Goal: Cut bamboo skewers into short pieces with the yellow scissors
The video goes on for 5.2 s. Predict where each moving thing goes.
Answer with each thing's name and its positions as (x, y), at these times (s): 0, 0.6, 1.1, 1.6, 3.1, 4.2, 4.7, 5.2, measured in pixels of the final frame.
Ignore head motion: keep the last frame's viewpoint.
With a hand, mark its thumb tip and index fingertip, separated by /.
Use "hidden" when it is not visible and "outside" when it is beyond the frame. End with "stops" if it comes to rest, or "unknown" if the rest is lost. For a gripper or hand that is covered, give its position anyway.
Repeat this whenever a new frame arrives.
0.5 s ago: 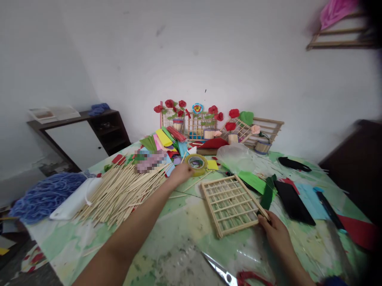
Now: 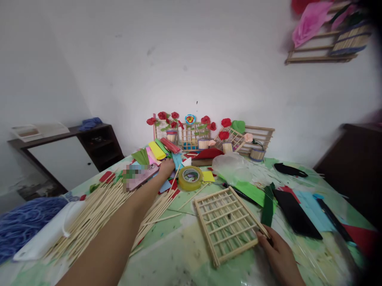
bamboo lattice frame: (227, 224) (227, 224) (226, 223) (225, 223) (224, 223) (227, 230) stops
large red paper sheet: hidden hidden (174, 127) (184, 150) (176, 146) (212, 170) (214, 175) (214, 175)
stack of green, yellow and purple crepe paper: (158, 150) (166, 155) (159, 156) (150, 156) (150, 156) (150, 156) (159, 156) (158, 156)
left hand: (176, 168)/(174, 163) (171, 144)/(166, 145) (167, 117)/(165, 122) (189, 165)/(188, 165) (161, 139)/(162, 137) (188, 162)/(190, 162) (185, 162)/(184, 159) (179, 158)/(176, 157)

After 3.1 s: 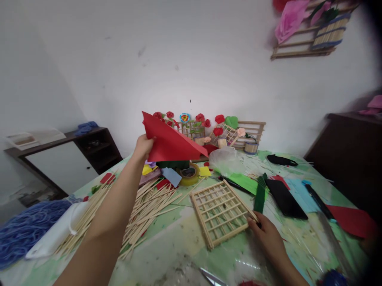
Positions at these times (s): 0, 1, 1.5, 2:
large red paper sheet: (170, 143) (207, 164) (209, 169) (209, 169)
stack of green, yellow and purple crepe paper: (149, 166) (149, 166) (156, 154) (155, 154)
left hand: (157, 138)/(157, 136) (185, 159)/(186, 159) (182, 159)/(181, 156) (176, 155)/(172, 154)

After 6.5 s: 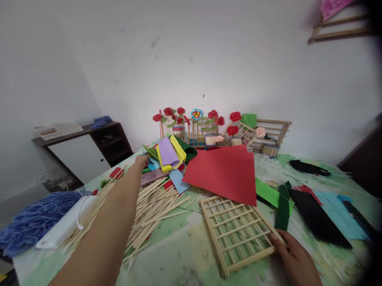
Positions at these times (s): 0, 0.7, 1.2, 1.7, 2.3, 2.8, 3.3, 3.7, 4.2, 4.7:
bamboo lattice frame: (238, 232) (237, 231) (236, 231) (236, 230) (237, 229) (235, 230) (235, 232) (236, 232) (263, 238) (232, 237)
yellow and blue paper sheets: hidden (151, 150) hidden hidden (180, 163) (182, 164) (182, 161) (179, 157) (172, 162) (172, 162)
right hand: (272, 234)/(268, 233) (271, 233)/(268, 233) (272, 234)/(268, 233) (272, 234)/(269, 233) (271, 234)/(269, 233) (273, 234)/(268, 233) (273, 235)/(268, 235) (273, 236)/(271, 237) (325, 258)/(322, 259) outside

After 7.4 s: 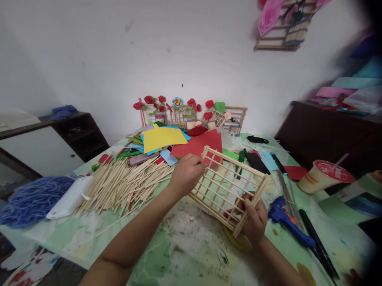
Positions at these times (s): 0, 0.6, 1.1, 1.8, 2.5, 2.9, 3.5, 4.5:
bamboo lattice frame: (227, 189) (224, 193) (211, 204) (238, 170) (228, 163) (206, 166) (207, 170) (204, 165)
clear plastic piece: (232, 177) (232, 177) (232, 177) (232, 177) (232, 177) (232, 177) (232, 177) (220, 167)
left hand: (207, 170)/(210, 169) (180, 146)/(180, 151) (204, 173)/(205, 172) (203, 160)/(207, 168) (205, 167)/(207, 169) (192, 168)/(194, 169) (197, 170)/(195, 169) (202, 177)/(197, 168)
right hand: (245, 199)/(245, 200) (247, 198)/(244, 198) (239, 201)/(234, 202) (251, 189)/(249, 189) (246, 185)/(242, 185) (221, 203)/(223, 188) (231, 191)/(229, 191) (227, 170)/(224, 170)

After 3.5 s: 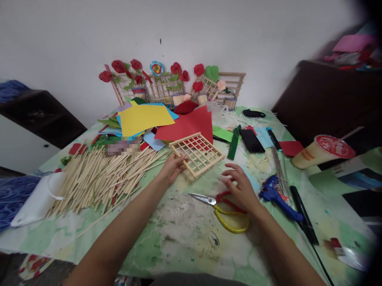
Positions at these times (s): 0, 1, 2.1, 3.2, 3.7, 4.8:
clear plastic piece: (222, 171) (216, 161) (208, 159) (201, 162) (199, 161) (206, 161)
left hand: (186, 156)/(183, 154) (192, 163)/(186, 153) (198, 167)/(196, 157) (191, 162)/(192, 154) (195, 163)/(193, 153) (197, 170)/(194, 154)
right hand: (223, 178)/(221, 177) (220, 153)/(217, 152) (199, 166)/(214, 145) (197, 173)/(198, 152) (198, 172)/(200, 151) (222, 154)/(230, 147)

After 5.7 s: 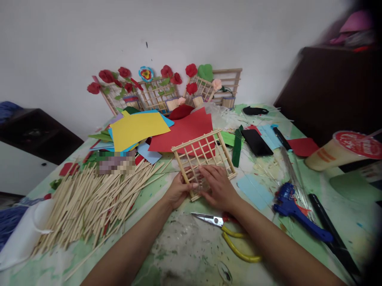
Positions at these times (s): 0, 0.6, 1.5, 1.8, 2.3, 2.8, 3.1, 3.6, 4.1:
right hand: (201, 191)/(198, 167) (199, 190)/(200, 167) (199, 194)/(201, 169) (198, 194)/(199, 169) (198, 195)/(201, 168) (200, 188)/(208, 160) (199, 191)/(205, 162) (199, 191)/(203, 167) (199, 191)/(202, 167)

